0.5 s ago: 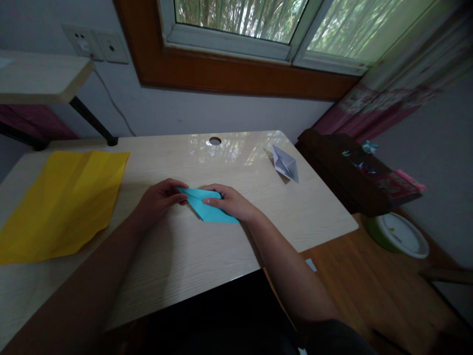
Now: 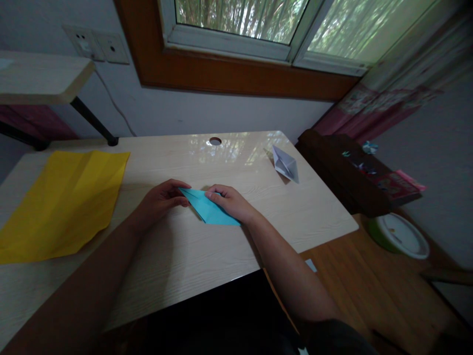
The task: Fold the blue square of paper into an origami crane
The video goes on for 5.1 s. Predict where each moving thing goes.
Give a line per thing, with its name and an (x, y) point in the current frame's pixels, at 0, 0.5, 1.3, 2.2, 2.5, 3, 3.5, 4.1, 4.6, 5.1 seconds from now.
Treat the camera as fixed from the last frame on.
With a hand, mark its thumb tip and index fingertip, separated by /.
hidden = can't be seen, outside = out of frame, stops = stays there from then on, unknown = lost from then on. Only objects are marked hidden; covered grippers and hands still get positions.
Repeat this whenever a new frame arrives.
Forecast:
blue folded origami paper: (208, 207) (209, 209) (209, 211) (209, 211) (205, 207) (207, 197) (205, 196) (203, 205) (197, 216) (193, 202)
left hand: (191, 200)/(189, 189) (190, 200)/(189, 191) (190, 199)/(190, 192) (185, 192)/(188, 190) (183, 186)/(185, 180) (199, 209)/(198, 213) (198, 199)/(192, 208) (198, 200)/(190, 212) (197, 196)/(186, 209) (184, 183)/(175, 205)
right hand: (206, 194)/(206, 200) (207, 198)/(206, 196) (203, 209)/(205, 198) (204, 209)/(204, 197) (203, 206)/(205, 192) (208, 190)/(213, 186) (203, 196)/(209, 193) (202, 199)/(200, 206) (197, 210)/(202, 216) (196, 207)/(200, 200)

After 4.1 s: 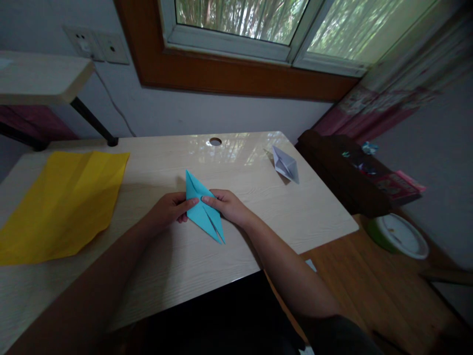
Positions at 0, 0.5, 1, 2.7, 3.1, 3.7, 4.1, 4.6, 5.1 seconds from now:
blue folded origami paper: (203, 206) (198, 216) (193, 203) (183, 194) (183, 192) (198, 185) stops
left hand: (199, 200)/(190, 213) (197, 197)/(186, 210) (184, 184)/(175, 206) (150, 169)/(165, 182) unknown
right hand: (203, 200)/(200, 207) (197, 210)/(202, 217) (196, 208)/(200, 201) (202, 205)/(204, 202) (203, 202)/(204, 198) (218, 184)/(215, 186) stops

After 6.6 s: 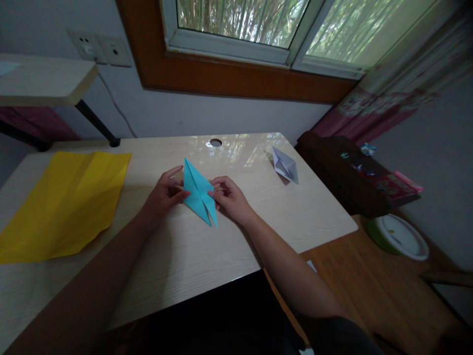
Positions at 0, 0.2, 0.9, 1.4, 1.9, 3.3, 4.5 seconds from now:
blue folded origami paper: (200, 192) (203, 190) (198, 189) (198, 192) (193, 197) (195, 194) (189, 198)
left hand: (190, 194)/(184, 169) (193, 202)/(189, 179) (186, 194)/(189, 189) (190, 192)/(186, 193) (188, 190)/(186, 185) (192, 196)/(192, 192) (187, 189)/(185, 174)
right hand: (209, 193)/(211, 186) (212, 190)/(217, 186) (212, 192)/(209, 189) (210, 191)/(213, 192) (208, 195)/(208, 191) (208, 196)/(206, 195) (203, 207)/(194, 206)

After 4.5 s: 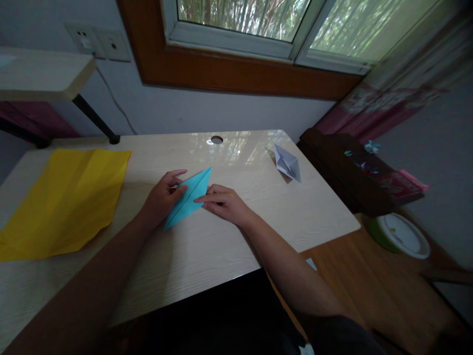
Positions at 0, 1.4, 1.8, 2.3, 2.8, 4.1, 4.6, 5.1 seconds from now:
blue folded origami paper: (189, 196) (203, 191) (206, 192) (206, 192) (207, 193) (207, 187) (207, 191) (208, 194)
left hand: (188, 186)/(186, 172) (197, 206)/(201, 204) (200, 210)/(203, 208) (199, 205)/(196, 206) (200, 207)/(197, 209) (196, 205)/(201, 203) (196, 203)/(198, 204) (201, 208)/(202, 208)
right hand: (203, 205)/(195, 204) (209, 201)/(207, 200) (211, 196)/(213, 196) (209, 202)/(208, 198) (210, 195)/(212, 196) (211, 196)/(210, 194) (211, 197)/(211, 196) (209, 199)/(211, 199)

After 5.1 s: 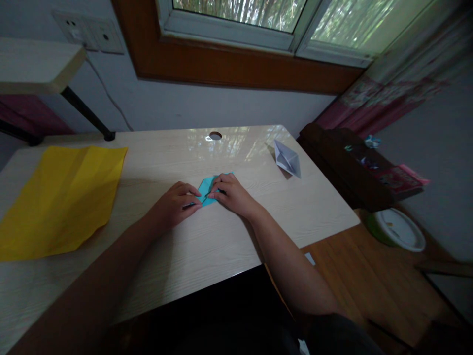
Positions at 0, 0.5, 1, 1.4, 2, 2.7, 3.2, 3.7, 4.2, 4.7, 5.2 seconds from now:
left hand: (200, 205)/(200, 206) (201, 209)/(207, 206) (200, 209)/(206, 208) (199, 208)/(204, 209) (202, 212)/(209, 212) (204, 211)/(210, 211) (204, 212)/(210, 209) stops
right hand: (208, 196)/(210, 196) (208, 196)/(213, 196) (208, 196)/(213, 195) (208, 193)/(214, 193) (207, 193)/(214, 193) (207, 193)/(213, 193) (207, 192)/(213, 193) (214, 193)/(217, 193) (215, 189)/(217, 191) stops

